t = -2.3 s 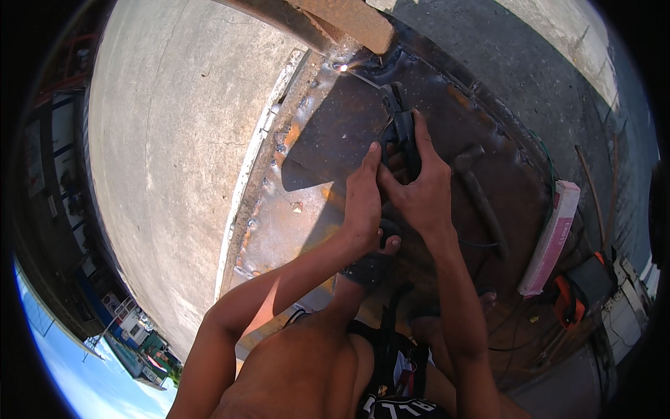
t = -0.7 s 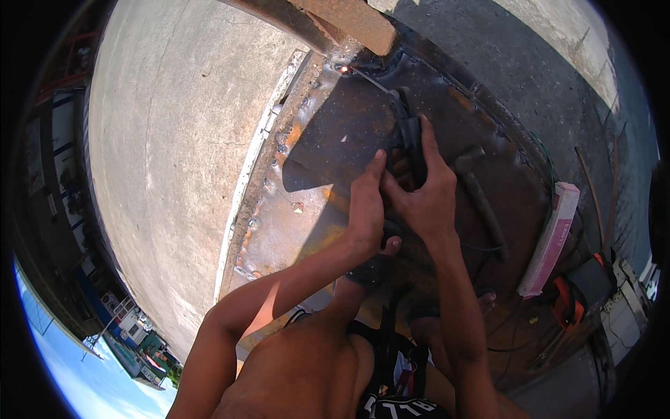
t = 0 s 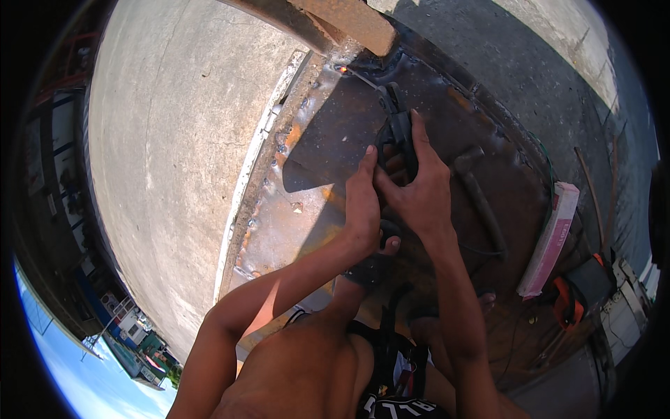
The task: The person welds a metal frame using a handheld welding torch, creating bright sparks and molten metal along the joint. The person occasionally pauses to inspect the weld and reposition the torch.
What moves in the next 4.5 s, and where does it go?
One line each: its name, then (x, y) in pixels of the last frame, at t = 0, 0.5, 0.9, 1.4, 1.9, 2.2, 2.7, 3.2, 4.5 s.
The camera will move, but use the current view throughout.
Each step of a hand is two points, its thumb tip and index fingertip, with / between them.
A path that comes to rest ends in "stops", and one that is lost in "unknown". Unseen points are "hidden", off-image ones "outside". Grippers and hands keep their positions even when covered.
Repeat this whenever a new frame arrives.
black welding electrode holder with rod: (400, 129) (399, 129) (400, 129) (402, 133) (364, 188) (351, 190) (299, 205) (289, 204) (296, 203)
ball-peen hammer: (481, 199) (481, 199) (481, 199) (481, 199) (481, 199) (482, 202) (391, 135) (398, 88) (406, 117)
left hand: (368, 150)/(399, 151) (366, 148)/(398, 153) (368, 148)/(397, 154) (368, 152)/(398, 154) (362, 205)/(378, 195) (376, 240)/(371, 209) (326, 230)/(311, 207) (318, 224)/(302, 202) (326, 229)/(309, 205)
right hand: (374, 169)/(415, 112) (373, 169)/(413, 113) (373, 168)/(412, 113) (378, 169)/(416, 115) (470, 218)/(488, 171) (481, 218)/(490, 193) (385, 146)/(398, 132) (387, 93)/(408, 103) (391, 124)/(412, 128)

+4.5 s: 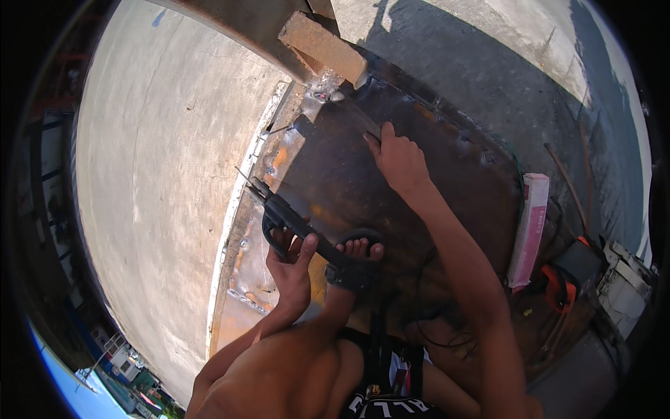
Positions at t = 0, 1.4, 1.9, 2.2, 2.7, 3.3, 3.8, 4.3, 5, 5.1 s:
black welding electrode holder with rod: (285, 216) (287, 214) (272, 218) (257, 226) (251, 229) (289, 214) (351, 213) (360, 195) (371, 183) (368, 179)
ball-peen hammer: (375, 133) (366, 133) (413, 159) (363, 150) (359, 163) (425, 177) (442, 162) (442, 190) stops
left hand: (313, 237)/(296, 218) (311, 234)/(293, 215) (294, 235)/(274, 216) (277, 239)/(253, 220) (267, 241)/(248, 222) (310, 233)/(287, 208) (367, 246)/(355, 225) (378, 229)/(364, 214) (361, 206)/(361, 179) (350, 188)/(353, 173)
right hand: (362, 141)/(382, 143) (358, 142)/(377, 136) (423, 133)/(405, 151) (373, 128)/(355, 147) (384, 145)/(358, 157) (416, 169)/(417, 182) (436, 170)/(449, 151) (441, 199)/(450, 179) (369, 201)/(388, 170) (371, 202)/(387, 170)

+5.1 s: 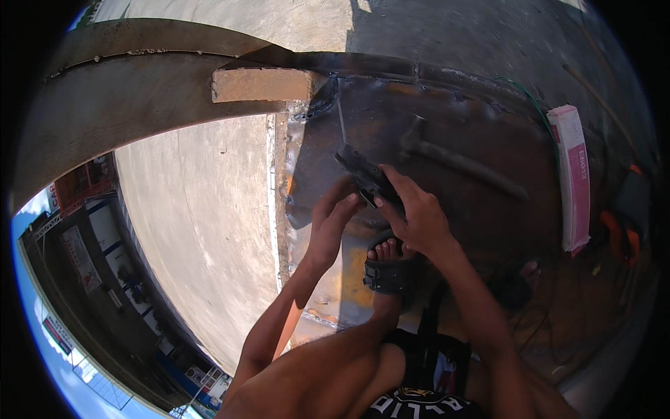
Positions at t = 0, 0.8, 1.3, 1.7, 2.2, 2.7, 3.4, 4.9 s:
black welding electrode holder with rod: (371, 179) (362, 167) (365, 152) (359, 151) stops
left hand: (353, 195)/(359, 176) (345, 185)/(350, 169) (353, 180)/(362, 173) (349, 178)/(363, 173) (346, 178)/(360, 173) (348, 177)/(363, 174) (349, 176)/(363, 172) (348, 182)/(357, 173)
right hand: (380, 202)/(386, 163) (370, 186)/(372, 157) (370, 167)/(374, 144) (365, 164)/(368, 145) stops

